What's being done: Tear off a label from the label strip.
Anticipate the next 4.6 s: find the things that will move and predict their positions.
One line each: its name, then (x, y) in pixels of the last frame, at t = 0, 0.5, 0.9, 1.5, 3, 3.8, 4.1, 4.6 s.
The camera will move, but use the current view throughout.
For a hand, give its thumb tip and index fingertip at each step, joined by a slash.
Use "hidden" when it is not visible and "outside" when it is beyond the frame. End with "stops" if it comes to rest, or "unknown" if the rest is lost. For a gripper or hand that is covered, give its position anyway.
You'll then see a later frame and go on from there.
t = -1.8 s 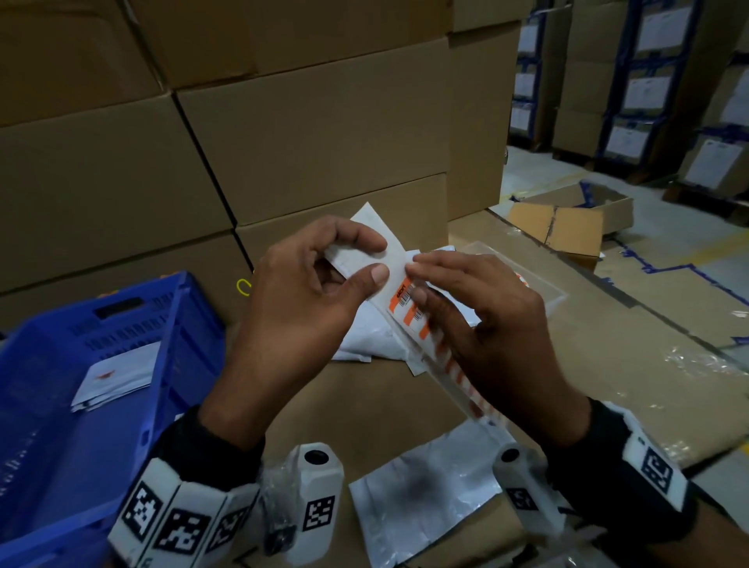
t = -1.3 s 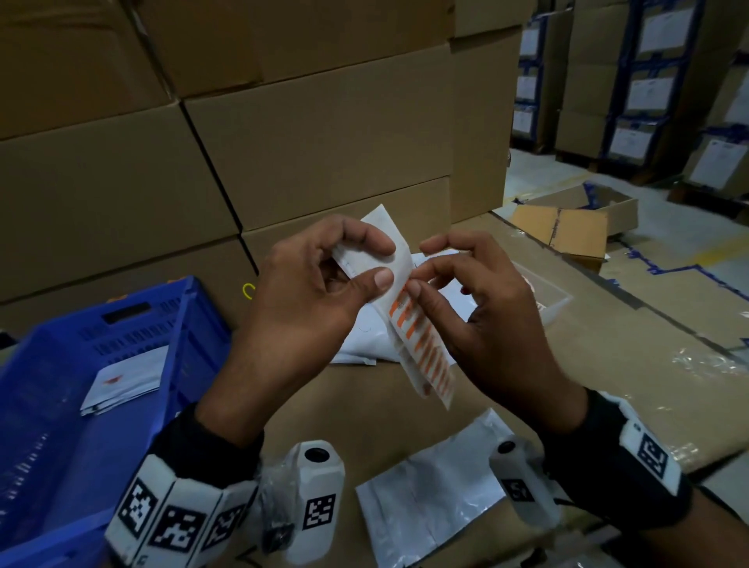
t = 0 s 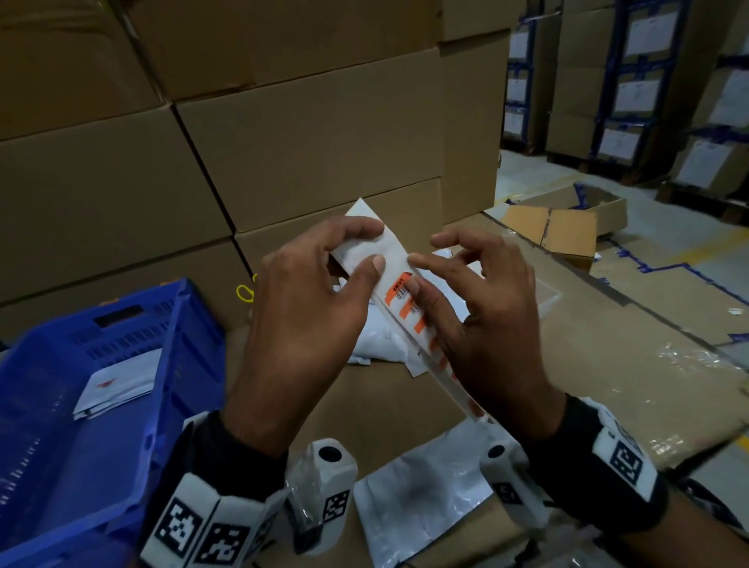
strip of orange barcode labels: (417, 319) (410, 317) (425, 346) (451, 380) (442, 352) (450, 321) (434, 306) (414, 340)
small orange barcode label: (398, 288) (395, 291) (391, 295) (411, 309) (439, 270) (450, 266) (440, 269) (424, 275)
left hand: (375, 258)/(378, 227) (378, 259)/(382, 229) (374, 261)/(382, 237) (388, 278)/(401, 258) (444, 296)/(400, 207) (448, 291)/(437, 282) (437, 295)/(426, 302) (423, 304)/(408, 309)
right hand: (415, 283)/(422, 258) (413, 277)/(422, 272) (410, 286)/(412, 286) (433, 306)/(433, 307) (456, 272)/(458, 268) (466, 260)/(483, 252) (462, 274)/(469, 257) (452, 298)/(439, 275)

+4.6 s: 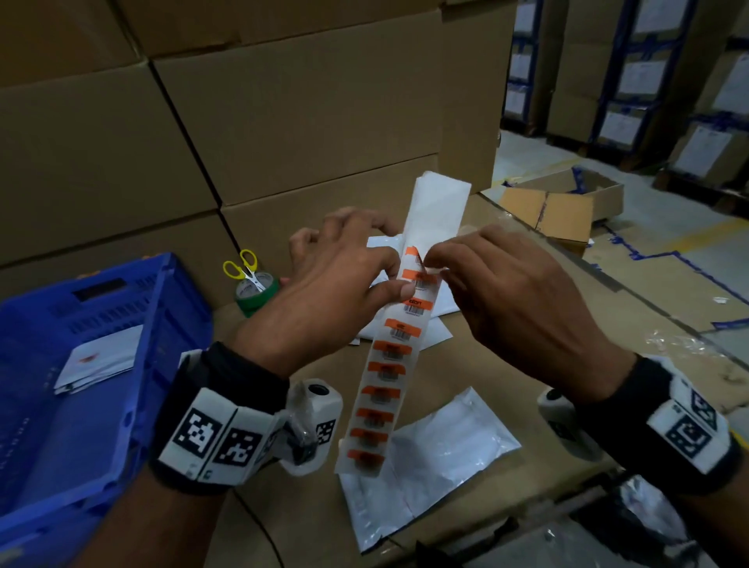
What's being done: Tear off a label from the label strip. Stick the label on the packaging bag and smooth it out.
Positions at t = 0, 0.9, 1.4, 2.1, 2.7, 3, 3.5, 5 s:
strip of orange barcode labels: (404, 322) (356, 278) (368, 216) (371, 257) (401, 270) (422, 285) (501, 337) (485, 349)
small orange barcode label: (417, 255) (441, 270) (450, 271) (462, 264) (495, 266) (585, 249) (605, 302) (402, 455)
left hand: (415, 285)/(398, 290) (430, 326)/(417, 249) (401, 266)/(406, 263) (412, 277)/(410, 282) (418, 290)/(430, 292) (429, 300)/(435, 297) (500, 336)/(499, 324) (353, 480)/(351, 460)
right hand: (446, 280)/(433, 255) (454, 268)/(462, 263) (460, 272)/(461, 261) (455, 260)/(465, 267) (491, 262)/(492, 277) (591, 239)/(585, 250) (604, 300)/(608, 304) (406, 458)/(399, 449)

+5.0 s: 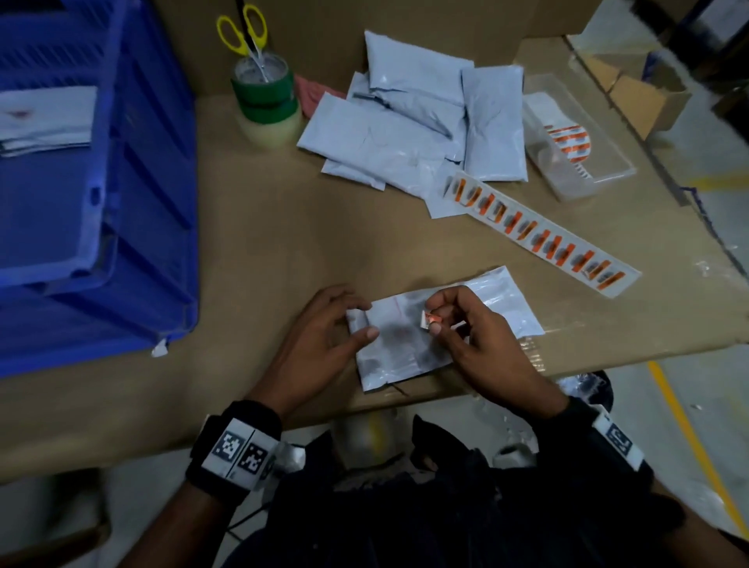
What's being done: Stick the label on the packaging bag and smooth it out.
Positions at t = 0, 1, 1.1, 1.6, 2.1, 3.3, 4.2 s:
small orange barcode label: (431, 319) (399, 330) hidden hidden hidden (390, 338) (394, 335)
left hand: (370, 331)/(369, 311) (367, 351)/(360, 327) (368, 353)/(360, 328) (366, 357)/(358, 329) (367, 355)/(359, 328) (363, 362)/(360, 323) (371, 367)/(364, 313)
right hand: (434, 322)/(430, 312) (396, 331)/(407, 319) (395, 334)/(405, 321) (390, 339)/(397, 317) (392, 328)/(400, 310) (390, 370)/(388, 337) (388, 366)/(396, 330)

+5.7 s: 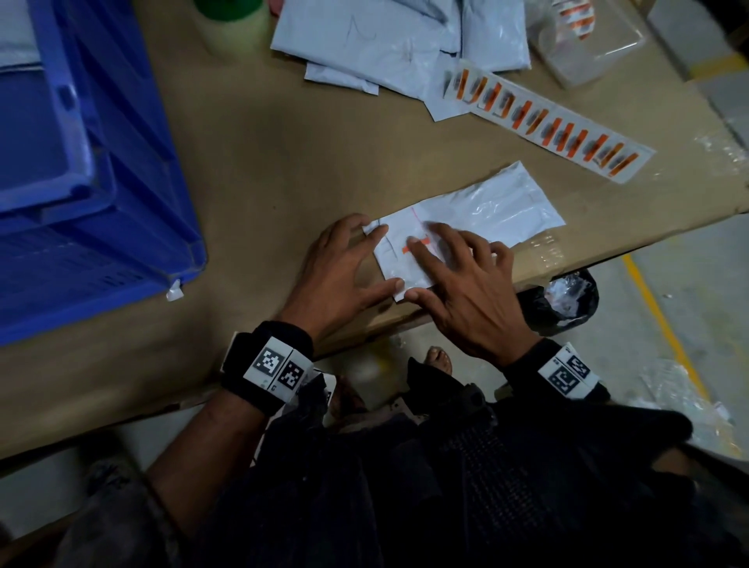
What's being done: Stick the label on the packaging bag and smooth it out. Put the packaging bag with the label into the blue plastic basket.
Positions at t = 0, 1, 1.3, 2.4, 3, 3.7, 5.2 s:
small orange barcode label: (415, 246) (415, 246) (415, 246) (415, 246) (415, 246) (408, 241) outside
white packaging bag: (462, 230) (465, 227) (465, 225) (469, 227) (467, 231) (459, 224) outside
left hand: (400, 283)/(380, 229) (400, 283)/(382, 225) (399, 286)/(378, 226) (401, 286)/(381, 224) (399, 281)/(384, 226) (306, 221)/(300, 185) outside
right hand: (408, 287)/(418, 244) (451, 223)/(459, 176) (437, 273)/(435, 235) (428, 285)/(422, 244) (472, 279)/(456, 195) (512, 253)/(463, 178) outside

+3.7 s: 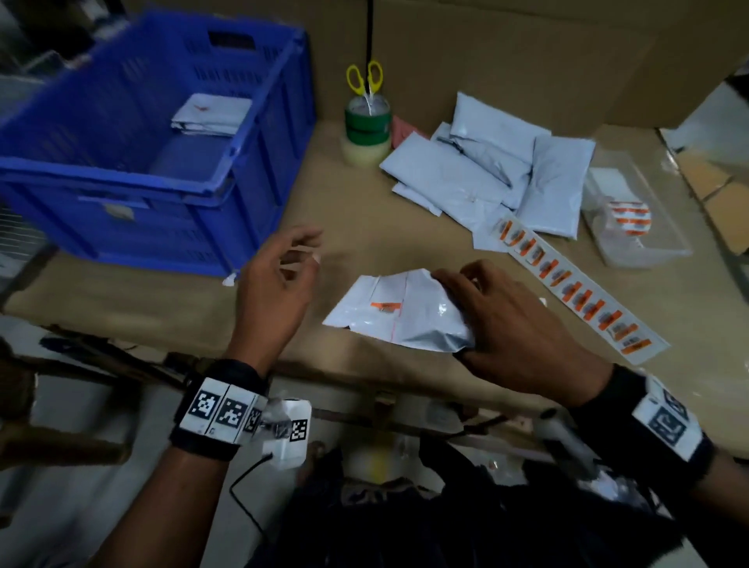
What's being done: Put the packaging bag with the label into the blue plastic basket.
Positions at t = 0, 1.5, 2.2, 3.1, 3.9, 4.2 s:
small orange barcode label: (385, 307) (206, 85) (211, 110) stops
white packaging bag: (427, 310) (227, 86) (230, 109) (235, 112) (219, 107) (219, 107)
left hand: (311, 255)/(317, 232) (36, 107)/(39, 100) (39, 105)/(42, 97) (37, 104)/(46, 99) (32, 104)/(39, 101) (85, 122)/(88, 113)
right hand: (453, 346)/(435, 275) (215, 110)/(236, 65) (221, 134)/(237, 91) (209, 112)/(230, 106) (200, 81)/(216, 78) (205, 140)/(215, 127)

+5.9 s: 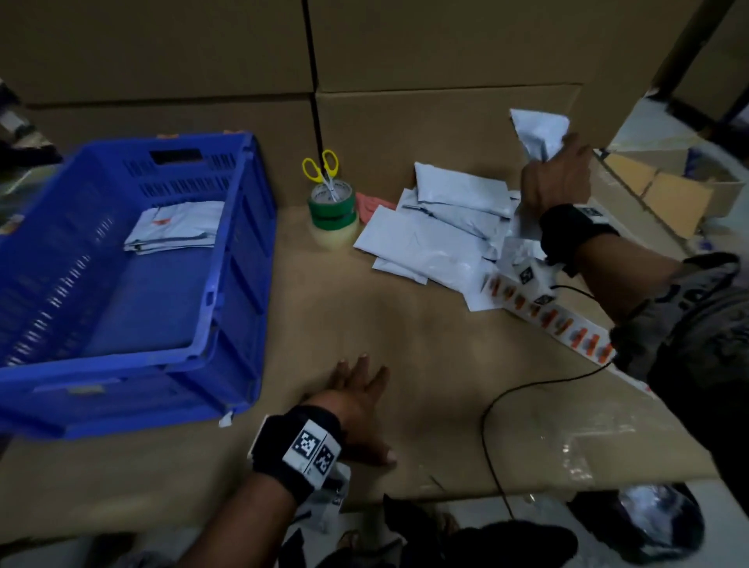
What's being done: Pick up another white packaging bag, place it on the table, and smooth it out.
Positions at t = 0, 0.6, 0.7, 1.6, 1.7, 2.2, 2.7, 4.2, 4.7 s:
white packaging bag: (538, 176) (472, 457) (481, 457) (475, 477) (472, 475) (459, 452) (459, 424) (447, 443) (448, 455)
left hand: (393, 466)/(383, 370) (376, 482)/(377, 392) (375, 482)/(376, 393) (379, 454)/(369, 439) (407, 448)/(392, 458) (415, 445)/(419, 408) (429, 450)/(419, 408) (416, 465)/(397, 394) (420, 466)/(398, 395)
right hand: (535, 167)/(566, 148) (484, 438)/(456, 394) (489, 445)/(455, 401) (473, 453)/(459, 413) (464, 450)/(452, 410) (454, 423)/(450, 387) (448, 432)/(451, 393) (460, 445)/(467, 398) (448, 449)/(446, 406)

